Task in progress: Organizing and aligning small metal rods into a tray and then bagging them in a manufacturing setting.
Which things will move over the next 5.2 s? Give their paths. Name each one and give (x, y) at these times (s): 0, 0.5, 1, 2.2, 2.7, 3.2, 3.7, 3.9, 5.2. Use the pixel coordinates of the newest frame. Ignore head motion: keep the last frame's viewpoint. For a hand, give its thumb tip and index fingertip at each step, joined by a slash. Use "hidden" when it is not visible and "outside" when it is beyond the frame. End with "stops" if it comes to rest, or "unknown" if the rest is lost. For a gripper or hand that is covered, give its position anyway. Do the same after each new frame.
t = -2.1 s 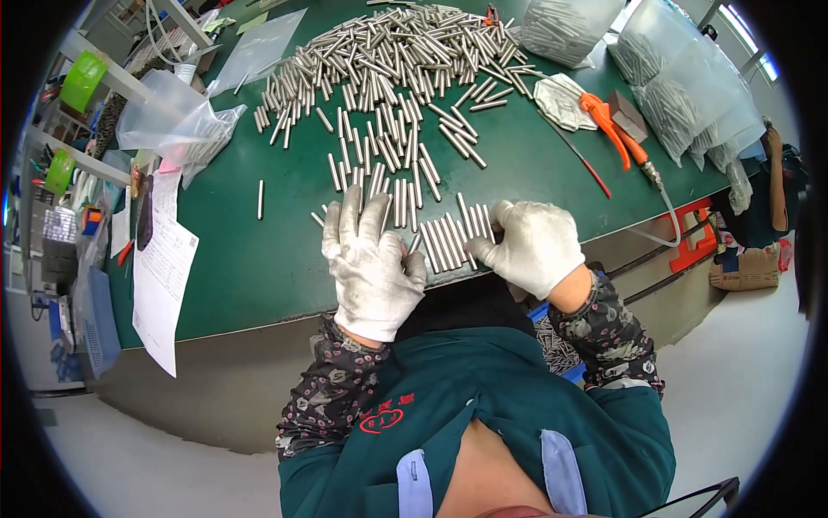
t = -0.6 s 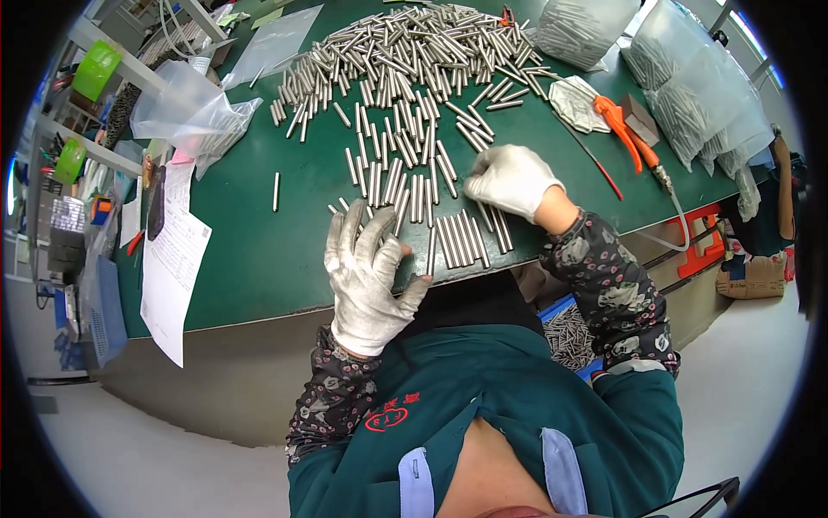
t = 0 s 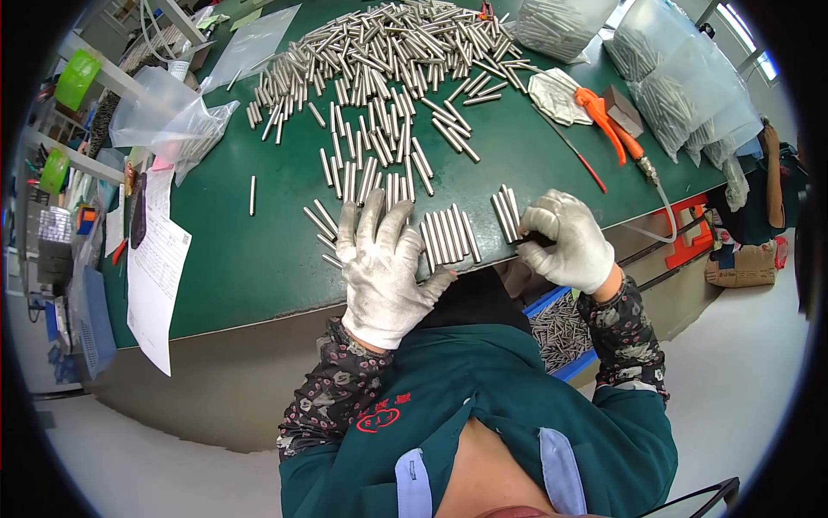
row of metal rods: (449, 236) (459, 235) (456, 237) (467, 223) (468, 219) (457, 223) (453, 242) stops
left hand: (440, 275)/(419, 237) (416, 272)/(379, 240) (335, 271)/(325, 235) (379, 310)/(376, 277) (375, 298)/(372, 278) (365, 273)/(378, 256) (381, 234)/(387, 220) (377, 234)/(383, 216) (381, 211)/(379, 197)
right hand: (532, 248)/(531, 229) (478, 277)/(472, 192) (455, 271)/(463, 199) (403, 300)/(393, 266) (407, 296)/(399, 261) (426, 290)/(426, 263) (448, 201)/(436, 192) (436, 199)/(419, 196) (416, 205)/(420, 189)

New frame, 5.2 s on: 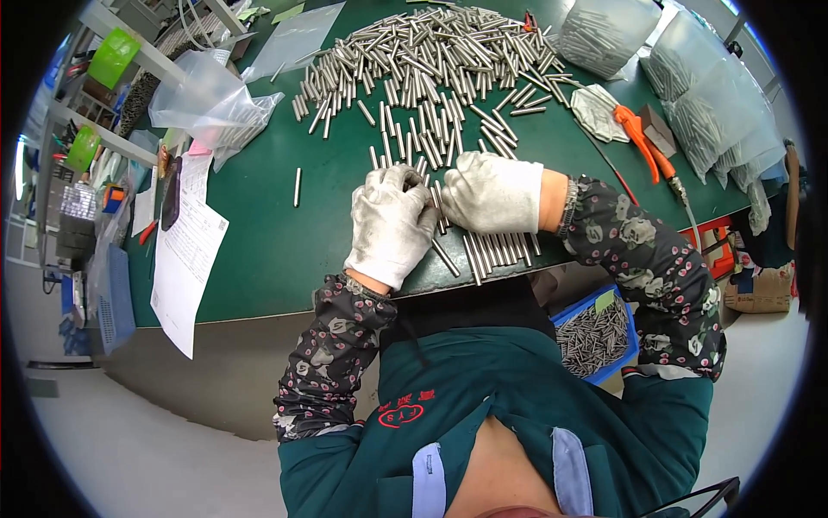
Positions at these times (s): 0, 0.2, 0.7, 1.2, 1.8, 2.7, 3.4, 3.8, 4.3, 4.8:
left hand: (426, 211)/(426, 197) (430, 202)/(424, 196) (438, 202)/(418, 195) (424, 192)/(411, 182) (410, 258)/(397, 262) (455, 297)/(452, 231) (456, 305)/(462, 229) (457, 295)/(457, 229) (452, 290)/(459, 231) (451, 285)/(457, 230)
right hand: (461, 208)/(466, 193) (460, 204)/(464, 192) (547, 211)/(551, 207) (581, 198)/(582, 187) (536, 223)/(524, 197) (532, 273)/(515, 204) (534, 256)/(524, 195) (525, 155)/(519, 142) (506, 156)/(491, 152) (509, 158)/(509, 149)

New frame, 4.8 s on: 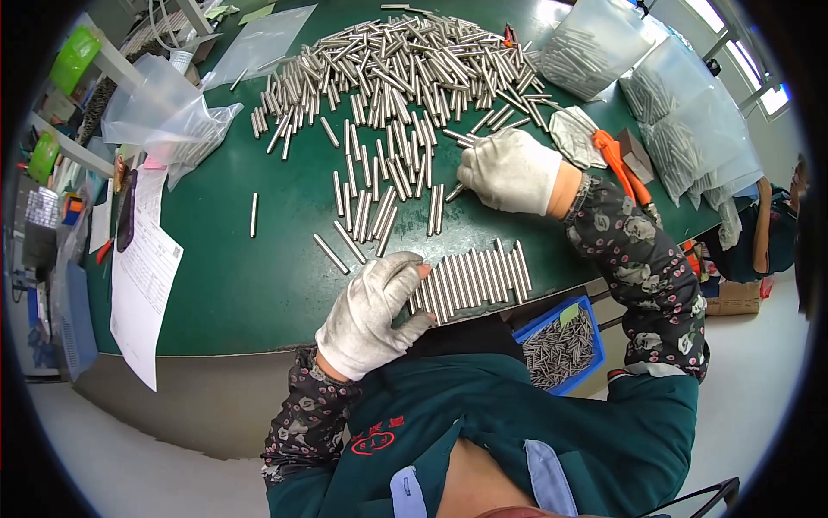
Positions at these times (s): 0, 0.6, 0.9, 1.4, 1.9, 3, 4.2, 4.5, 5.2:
row of metal rods: (468, 281) (469, 277) (471, 277) (469, 277) (474, 278) (483, 281) stops
pair of metal rods: (436, 210) (436, 210) (436, 210) (436, 210) (436, 210) (545, 265) hidden hidden hidden
right hand: (481, 185)/(481, 174) (537, 255)/(541, 244) (547, 251)/(551, 239) (521, 316)/(501, 235) (505, 254)/(478, 216) (552, 287)/(545, 227) (497, 171)/(501, 166) (467, 143)/(471, 142) (508, 151)/(501, 146)

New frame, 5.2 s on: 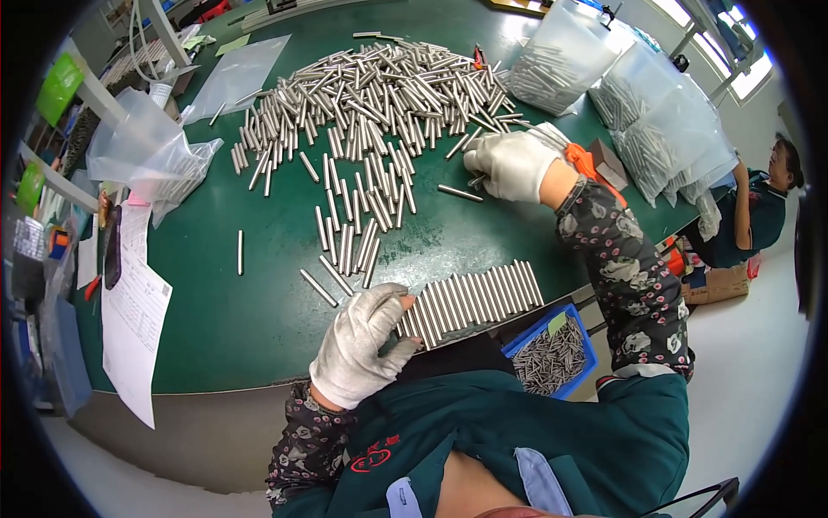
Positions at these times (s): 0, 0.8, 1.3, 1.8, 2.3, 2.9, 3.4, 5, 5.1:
row of metal rods: (471, 300) (470, 298) (470, 298) (464, 294) (465, 294) (463, 293) (456, 294) (447, 295) (447, 294)
pair of metal rods: (327, 281) (327, 281) (327, 281) (327, 281) (313, 289) (355, 318) hidden hidden hidden
left hand: (408, 343)/(408, 304) (453, 189)/(451, 179) (343, 313)/(335, 301) (296, 274)/(314, 239) (295, 301)/(296, 284) (337, 307)/(348, 300) (342, 291)/(345, 275) (316, 313)/(307, 312) (308, 314)/(308, 296)
right hand: (485, 173)/(477, 169) (542, 238)/(550, 232) (538, 255)/(539, 241) (548, 240)/(546, 231) (550, 242)/(548, 233) stops

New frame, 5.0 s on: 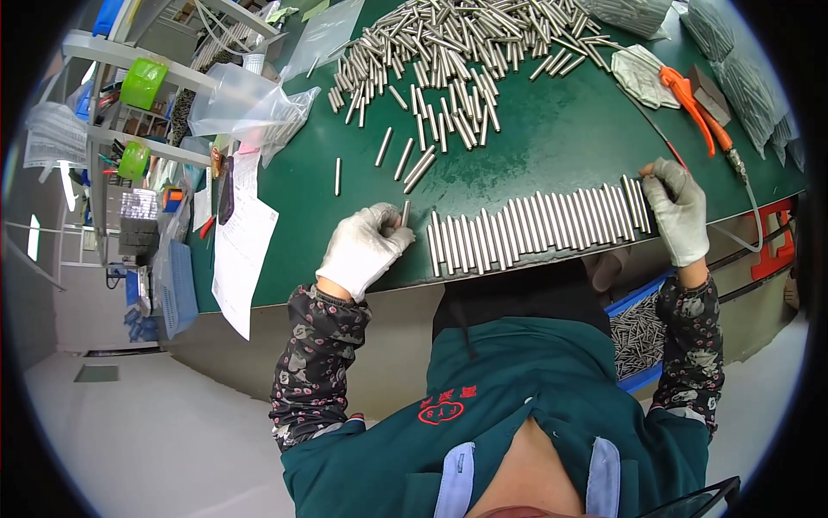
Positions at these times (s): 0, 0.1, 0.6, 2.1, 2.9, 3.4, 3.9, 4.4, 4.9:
orange air blow gun: (683, 93) (683, 93) (683, 93) (693, 103) (636, 341) (677, 346) (678, 343) (672, 340) (660, 347)
row of metal rods: (538, 224) (540, 225) (539, 226) (566, 219) (583, 222) (599, 228) stops
left hand: (405, 234)/(398, 233) (396, 234)/(396, 216) (432, 281)/(427, 202) (498, 269)/(500, 200) (589, 309)/(588, 284) (584, 268)/(641, 193) (592, 269)/(637, 193) unknown
right hand: (648, 180)/(648, 174) (650, 180)/(649, 172) (652, 178)/(651, 170) (715, 138)/(714, 126) (614, 396)/(610, 371) (656, 365)/(660, 353) (661, 359)/(669, 348) (655, 357)/(662, 350) (643, 366)/(650, 353)

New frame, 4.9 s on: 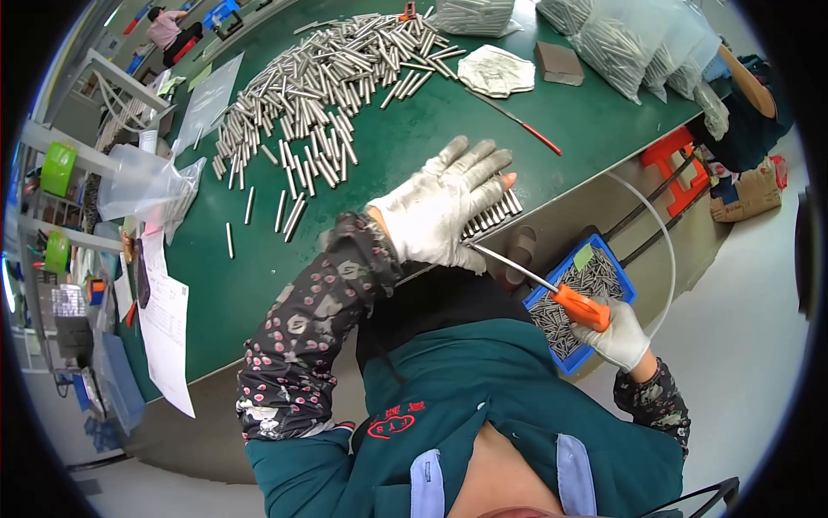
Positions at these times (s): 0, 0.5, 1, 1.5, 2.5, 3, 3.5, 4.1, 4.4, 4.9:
orange air blow gun: (581, 308) (563, 309) (575, 303) (554, 312) (529, 318) (511, 336) (516, 316) (530, 317) stops
row of metal rods: (479, 221) (452, 225) (449, 225) (434, 230) (429, 231) (410, 239) (407, 240) (414, 237) (422, 231) hidden
left hand: (471, 264)/(507, 173) (417, 297)/(447, 202) (417, 295)/(447, 198) (408, 300)/(432, 192) (381, 318)/(395, 222) (353, 337)/(344, 236) (364, 318)/(350, 237) (385, 314)/(358, 219) (386, 299)/(368, 224) unknown
right hand: (572, 331)/(575, 318) (557, 332)/(562, 317) (565, 326)/(572, 314) (550, 336)/(554, 319) (528, 337)/(536, 321) (515, 352)/(517, 333) (514, 337)/(519, 320) (528, 339)/(533, 320) stops

